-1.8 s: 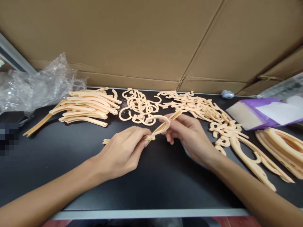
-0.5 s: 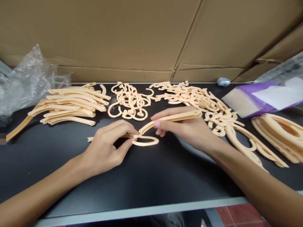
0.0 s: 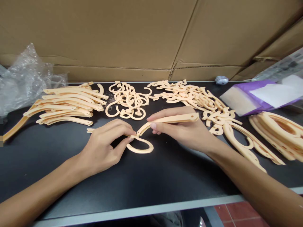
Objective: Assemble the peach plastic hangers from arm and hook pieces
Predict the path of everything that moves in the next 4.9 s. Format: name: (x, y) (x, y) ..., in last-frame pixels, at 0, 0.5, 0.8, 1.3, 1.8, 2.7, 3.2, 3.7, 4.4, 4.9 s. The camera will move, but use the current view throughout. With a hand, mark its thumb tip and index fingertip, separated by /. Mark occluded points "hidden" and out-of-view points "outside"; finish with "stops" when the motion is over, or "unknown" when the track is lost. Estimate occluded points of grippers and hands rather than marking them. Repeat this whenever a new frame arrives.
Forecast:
peach hanger hook with attached arm: (133, 138) (133, 138) (133, 138) (133, 137) (134, 139) (135, 140) (135, 138) (134, 138) (125, 131) (123, 115)
peach plastic hanger arm: (168, 120) (168, 124) (169, 126) (167, 127) (167, 132) (166, 140) (166, 138) (164, 136) (167, 117) (150, 130)
left hand: (133, 136)/(137, 137) (130, 137)/(136, 138) (131, 137)/(137, 138) (131, 136)/(137, 136) (130, 137)/(134, 140) (130, 138)/(133, 141) (130, 137)/(134, 141) (133, 137)/(135, 141) (133, 133)/(131, 131) (121, 123)/(107, 109)
right hand: (152, 125)/(147, 124) (151, 126)/(145, 127) (152, 127)/(145, 128) (152, 127)/(144, 129) (151, 130)/(141, 131) (150, 135)/(144, 136) (153, 131)/(145, 134) (153, 129)/(147, 137) (153, 121)/(154, 126) (156, 119)/(155, 120)

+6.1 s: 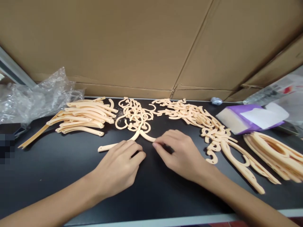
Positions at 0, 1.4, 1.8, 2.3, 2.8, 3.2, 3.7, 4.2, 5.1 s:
peach plastic hanger arm: (156, 141) (156, 141) (156, 141) (156, 141) (156, 141) (156, 141) (156, 141) (156, 141) (162, 145)
small peach hanger end clip: hidden hidden hidden hidden hidden hidden hidden (181, 119) (176, 113)
left hand: (137, 156)/(144, 159) (130, 187)/(141, 166) (129, 186)/(141, 166) (129, 186)/(141, 166) (130, 186)/(141, 166) (130, 186)/(141, 165) (130, 185)/(141, 166) (144, 168)/(149, 156) (163, 150)/(167, 144)
right hand: (157, 142)/(155, 147) (157, 183)/(151, 163) (157, 185)/(151, 163) (158, 186)/(151, 164) (157, 185)/(151, 163) (158, 185)/(151, 164) (157, 184)/(151, 164) (157, 187)/(152, 169) (184, 115)/(181, 116)

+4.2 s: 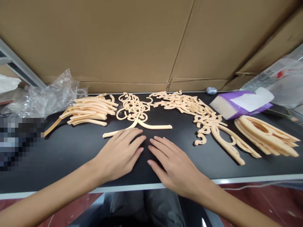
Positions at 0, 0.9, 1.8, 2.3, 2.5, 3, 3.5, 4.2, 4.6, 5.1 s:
peach hanger hook with attached arm: (134, 124) (134, 128) (131, 126) (125, 128) (122, 131) stops
peach plastic hanger arm: (155, 127) (158, 131) (156, 130) (150, 131) (147, 132) stops
small peach hanger end clip: (170, 105) (171, 104) (172, 105) (167, 118) (164, 120) (162, 118) (166, 109) (173, 118) (172, 126) (169, 129)
left hand: (140, 147)/(145, 139) (157, 135)/(162, 130) (153, 131)/(161, 131) (154, 132)/(156, 133) (153, 132)/(154, 133) (153, 131)/(153, 133) (151, 129)/(152, 132) (153, 129)/(152, 131) (155, 129)/(152, 131) (152, 130)/(152, 133)
right hand: (151, 160)/(148, 149) (178, 105)/(175, 106) (178, 99)/(181, 95) (176, 113)/(169, 112) (173, 116)/(167, 117) (160, 119)/(158, 120) (167, 111)/(165, 113) (172, 121)/(168, 124) (169, 128)/(172, 134) (168, 128)/(169, 135)

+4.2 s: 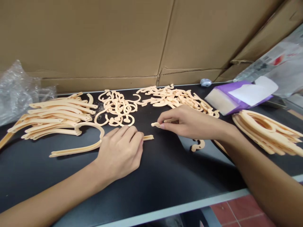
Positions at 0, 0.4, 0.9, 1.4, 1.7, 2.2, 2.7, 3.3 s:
small peach hanger end clip: (163, 123) (162, 134) (160, 137) (159, 136) (159, 136) (159, 139) (159, 136) (155, 134)
right hand: (162, 126)/(159, 129) (159, 135)/(164, 142) (158, 135)/(161, 142) (161, 133)/(165, 142) (165, 135)/(167, 141) (164, 136)/(167, 142) (166, 134)/(171, 141) (161, 133)/(164, 141)

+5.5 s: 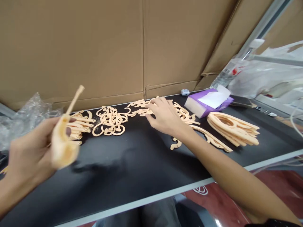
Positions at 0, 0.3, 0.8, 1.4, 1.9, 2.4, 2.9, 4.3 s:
peach hanger hook with attached arm: (64, 142) (98, 138) (106, 151) (112, 147) (104, 150) (103, 150) (100, 155) (97, 151)
peach plastic hanger arm: (62, 129) (60, 161) (74, 167) (72, 169) (65, 176) (76, 147) (63, 178) (67, 162)
small peach hanger end clip: (75, 101) (26, 173) (45, 165) (47, 166) (43, 189) (47, 144) (20, 198) (28, 170)
small peach hanger end clip: hidden hidden hidden (154, 113) (154, 113) (155, 114) (140, 116) (126, 141)
left hand: (71, 134)/(75, 122) (87, 154)/(91, 139) (94, 165)/(97, 158) (117, 148)/(121, 145) (111, 151)/(119, 148) (113, 151)/(116, 152) (109, 153)/(118, 149) (114, 151)/(118, 151)
right hand: (149, 113)/(147, 109) (157, 112)/(155, 112) (154, 116)/(153, 112) (151, 118)/(148, 117) (159, 112)/(157, 110) (157, 114)/(157, 114) (143, 116)/(142, 115) (133, 140)/(131, 144)

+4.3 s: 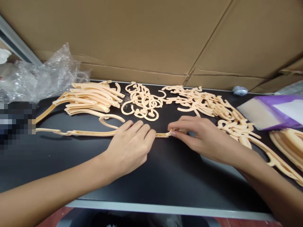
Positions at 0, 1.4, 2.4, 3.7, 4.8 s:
small peach hanger end clip: (53, 131) (56, 134) (59, 132) (59, 135) (64, 127)
right hand: (173, 131)/(167, 134) (174, 130)/(167, 134) (173, 129)/(169, 132) (174, 131)/(176, 139) (178, 131)/(179, 141)

